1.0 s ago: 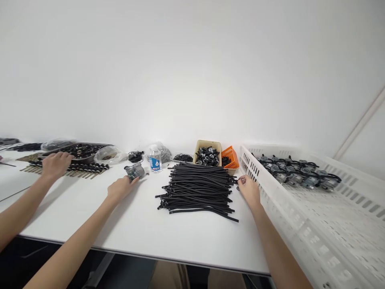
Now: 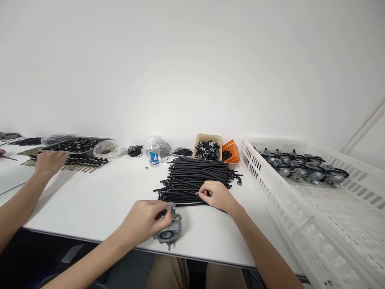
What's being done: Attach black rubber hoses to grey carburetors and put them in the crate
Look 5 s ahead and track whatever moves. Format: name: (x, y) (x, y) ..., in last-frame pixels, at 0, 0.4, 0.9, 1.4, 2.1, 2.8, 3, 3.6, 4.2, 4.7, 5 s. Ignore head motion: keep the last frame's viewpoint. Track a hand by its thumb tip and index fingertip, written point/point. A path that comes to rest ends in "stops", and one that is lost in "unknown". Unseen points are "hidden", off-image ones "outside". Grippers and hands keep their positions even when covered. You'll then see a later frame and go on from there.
grey carburetor: (169, 226) (201, 219) (197, 211) (195, 208) (196, 207) (197, 208) stops
metal cap with black elbow: (239, 179) (241, 174) (215, 177) (205, 195) (205, 194) (202, 191) stops
left hand: (167, 207)/(160, 219) (208, 213)/(196, 210) (197, 226)/(203, 197) (196, 220)/(201, 196) stops
right hand: (201, 191)/(203, 196) (240, 175)/(239, 173) (217, 177)/(214, 174) (204, 198)/(200, 197) (201, 197)/(201, 195) (202, 195)/(198, 198) (206, 199)/(205, 198) (204, 201)/(200, 197) (202, 203)/(195, 197) (203, 201)/(195, 198) (201, 202)/(199, 198)

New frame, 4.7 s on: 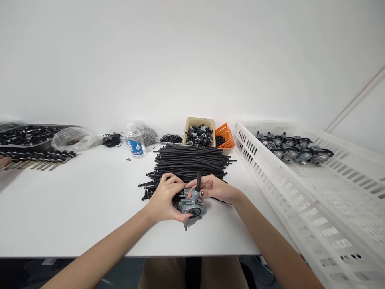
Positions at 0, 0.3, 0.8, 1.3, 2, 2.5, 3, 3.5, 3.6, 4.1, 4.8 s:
grey carburetor: (192, 207) (192, 207) (188, 211) (187, 209) (190, 205) (188, 207) (189, 209) (188, 212) (188, 211) (188, 210) (186, 213)
metal cap with black elbow: (198, 183) (199, 183) (197, 177) (195, 175) (195, 177) (192, 176) (193, 177) stops
left hand: (191, 215)/(192, 190) (190, 214)/(193, 188) (188, 199)/(188, 196) (189, 196)/(186, 198) (187, 201)/(190, 189) (186, 201)/(187, 191) (186, 202)/(185, 195) (186, 205)/(186, 195) (186, 204)/(187, 194) (185, 204)/(191, 189) (185, 207)/(188, 192)
right hand: (198, 196)/(188, 191) (196, 198)/(193, 191) (197, 184)/(185, 186) (193, 183)/(185, 185) (191, 189)/(192, 186) (193, 183)/(185, 184) (193, 186)/(185, 188) (193, 186)/(184, 190) (192, 185)/(183, 188) (195, 175)/(196, 173) (193, 183)/(187, 182)

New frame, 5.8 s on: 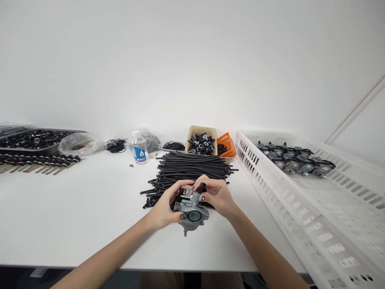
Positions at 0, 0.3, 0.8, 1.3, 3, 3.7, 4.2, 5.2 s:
grey carburetor: (191, 212) (193, 217) (158, 175) (158, 176) (167, 178) (166, 181) (164, 181) (172, 184)
metal cap with black elbow: (200, 189) (199, 187) (148, 150) (147, 151) (160, 155) (164, 158) (158, 157) (166, 159)
black rubber hose: hidden hidden (198, 208) (199, 184) (211, 184) (210, 189) (212, 195) (190, 166)
left hand: (188, 217)/(195, 186) (183, 218)/(199, 188) (149, 166)/(163, 163) (154, 173)/(159, 159) (166, 175)/(161, 166) (169, 178)/(161, 168) (164, 178)/(156, 170) (169, 181)/(168, 168)
right hand: (198, 198)/(193, 194) (197, 196)/(191, 193) (185, 210)/(185, 210) (203, 183)/(199, 181) (185, 190)/(186, 191) (182, 195)/(185, 196) (179, 194)/(185, 197) (182, 192)/(196, 164)

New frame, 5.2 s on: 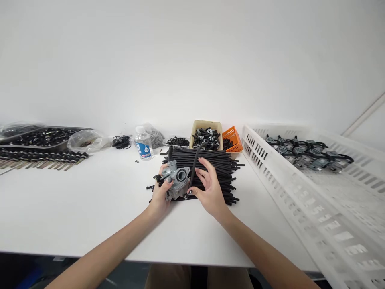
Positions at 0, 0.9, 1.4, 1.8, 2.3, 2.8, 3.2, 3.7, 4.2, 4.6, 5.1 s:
grey carburetor: (177, 180) (181, 197) (180, 176) (173, 174) (175, 174) (179, 178) (182, 179) (181, 185) (177, 183) (248, 215) (349, 180)
metal cap with black elbow: (170, 154) (183, 167) (179, 152) (177, 152) (178, 153) (181, 154) (186, 157) (184, 157) (182, 163) (276, 203) hidden
black rubber hose: (195, 161) (189, 180) (176, 175) (175, 173) (180, 172) (182, 176) (183, 178) (182, 189) (176, 180) (251, 211) hidden
left hand: (173, 177)/(172, 163) (172, 171)/(192, 182) (175, 171)/(175, 163) (174, 171)/(165, 161) (176, 171)/(168, 161) (177, 171)/(172, 163) (182, 175)/(176, 165) (170, 170)/(183, 167) (167, 175)/(173, 165) (171, 183)/(178, 163) unknown
right hand: (187, 188)/(200, 159) (181, 219)/(192, 162) (196, 179)/(201, 165) (184, 192)/(184, 193) (192, 183)/(190, 184) (192, 185)/(194, 180) (187, 186)/(190, 166) (204, 176)/(201, 162) (182, 201)/(187, 169) (246, 244)/(284, 213) (363, 192)/(342, 162)

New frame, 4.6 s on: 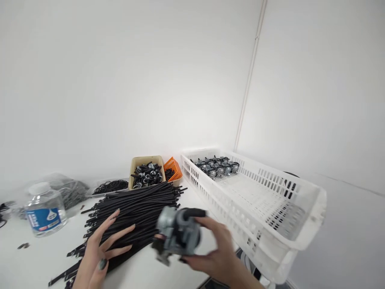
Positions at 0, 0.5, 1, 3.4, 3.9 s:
grey carburetor: (178, 233) (234, 180) (212, 176) hidden hidden
right hand: (182, 260)/(194, 218) (239, 184)/(229, 171) (212, 185)/(206, 175) (172, 272)/(158, 282) (142, 210)/(136, 215)

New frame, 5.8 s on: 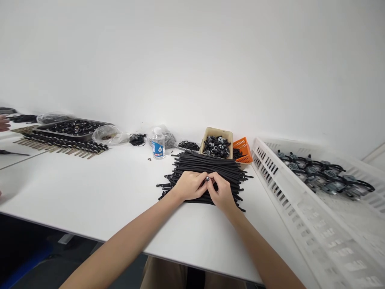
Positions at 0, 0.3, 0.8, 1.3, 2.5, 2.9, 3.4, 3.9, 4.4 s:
metal cap with black elbow: hidden hidden hidden hidden (206, 185) (201, 195) (204, 185) (204, 186) (210, 182)
left hand: (208, 180)/(203, 184) (207, 180)/(203, 185) (207, 180)/(204, 184) (207, 180)/(205, 182) (192, 160)/(192, 160) (195, 163)/(195, 162) (194, 162)/(194, 160) stops
right hand: (209, 179)/(207, 183) (209, 180)/(208, 183) (209, 180)/(208, 183) (211, 179)/(207, 181) (209, 179)/(210, 173) (205, 191)/(201, 187) (210, 182)/(207, 178) (210, 181)/(206, 177) (213, 177)/(210, 171)

